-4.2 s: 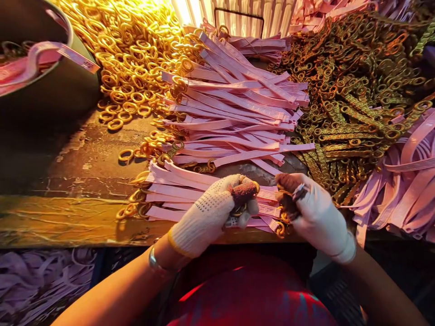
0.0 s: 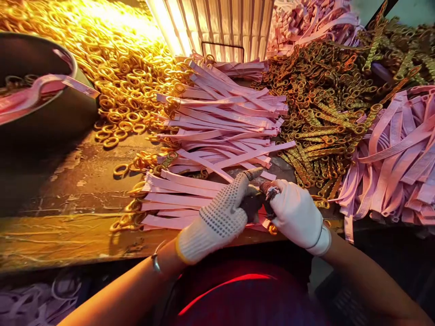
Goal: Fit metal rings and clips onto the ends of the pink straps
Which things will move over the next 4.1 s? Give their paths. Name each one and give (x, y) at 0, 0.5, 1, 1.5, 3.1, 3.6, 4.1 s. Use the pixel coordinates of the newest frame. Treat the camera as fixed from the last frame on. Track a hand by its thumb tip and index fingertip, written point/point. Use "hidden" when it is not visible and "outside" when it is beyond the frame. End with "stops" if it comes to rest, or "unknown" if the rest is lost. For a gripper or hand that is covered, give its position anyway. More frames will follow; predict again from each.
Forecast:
pink strap with ring: (246, 157) (246, 157) (241, 150) (219, 168) (232, 169) (242, 182) (203, 182)
brass clip: hidden (285, 184) (310, 177) (296, 189) (298, 191) (293, 190) (293, 190)
left hand: (254, 198)/(263, 171) (282, 185)/(280, 168) (287, 146)/(288, 146) (268, 180)/(257, 198) unknown
right hand: (274, 196)/(270, 190) (284, 204)/(277, 198) (313, 195)/(304, 180) (280, 204)/(272, 189) (285, 208)/(288, 204) unknown

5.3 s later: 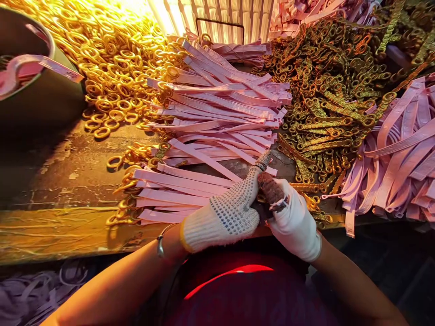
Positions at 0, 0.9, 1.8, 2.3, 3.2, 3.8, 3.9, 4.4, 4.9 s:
pink strap with ring: hidden hidden (208, 157) (203, 158) (219, 159) (225, 155) (225, 155) hidden hidden
brass clip: (266, 192) (300, 186) hidden hidden hidden hidden hidden hidden hidden
brass clip: hidden hidden hidden (258, 175) (296, 186) (291, 180) (291, 180) hidden hidden
brass clip: hidden hidden hidden hidden hidden (284, 143) (288, 145) (273, 189) (270, 189)
left hand: (258, 207)/(278, 175) (280, 183)/(277, 166) (257, 173)/(249, 187) unknown
right hand: (267, 198)/(258, 177) (282, 209)/(282, 208) (272, 196)/(261, 183) (262, 187)/(256, 178) (270, 199)/(271, 208) (290, 147)/(284, 139) (294, 148)/(286, 139) (267, 196)/(264, 171) (272, 204)/(255, 179)

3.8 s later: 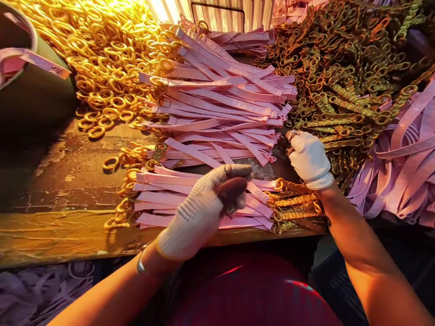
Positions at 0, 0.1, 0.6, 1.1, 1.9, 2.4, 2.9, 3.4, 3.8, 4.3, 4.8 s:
pink strap with ring: hidden hidden (206, 165) (207, 167) (215, 168) (250, 184) (250, 184) hidden hidden hidden hidden
pink strap with ring: hidden hidden hidden hidden hidden hidden (240, 127) (215, 155) (218, 158) (216, 158) (214, 154)
pink strap with ring: hidden hidden hidden hidden (216, 82) (216, 82) (220, 85) (228, 95) stops
brass clip: (288, 143) (292, 145) (277, 197) (273, 196) (276, 184) (290, 187) hidden hidden hidden hidden hidden
left hand: (248, 179)/(253, 172) (242, 177)/(249, 166) (259, 187)/(257, 163) (272, 197)/(270, 176) (276, 189)/(277, 173) (278, 137)/(285, 133) (260, 136)/(261, 141) (254, 187)/(254, 194) (252, 196)/(249, 204) (242, 194)/(248, 198) (249, 187)/(254, 191)
right hand: (294, 148)/(287, 139) (298, 149)/(290, 139) (270, 204)/(267, 178) (275, 211)/(256, 185) (283, 201)/(282, 194) (296, 183)/(286, 179) (291, 192)/(279, 169) (271, 196)/(263, 184) (267, 196)/(263, 189) (266, 194)/(254, 182) (268, 192)/(256, 172)

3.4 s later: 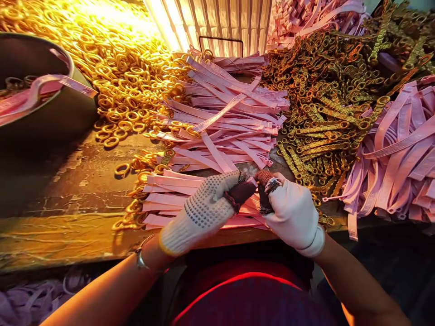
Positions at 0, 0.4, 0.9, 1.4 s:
left hand: (252, 183)/(252, 191) (251, 193)/(248, 202) (242, 193)/(247, 197) (248, 185)/(253, 190)
right hand: (268, 193)/(261, 182) (265, 193)/(261, 188) (264, 192)/(253, 181) (265, 190)/(254, 172)

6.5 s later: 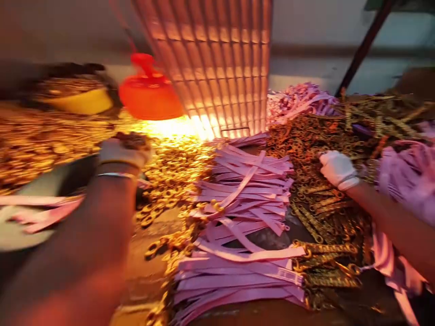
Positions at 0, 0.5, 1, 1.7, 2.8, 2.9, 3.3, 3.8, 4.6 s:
handful of brass rings: hidden (150, 157) (208, 237) (261, 252) (267, 268) (267, 277) (261, 278) (269, 281) (247, 243)
right hand: (323, 161)/(321, 163) (318, 158)/(320, 162) (315, 153)/(320, 158) (277, 295)/(270, 270) (280, 238)/(278, 229) (280, 238)/(279, 231) (286, 239)/(276, 225) (292, 252)/(298, 256) (286, 251)/(284, 249)

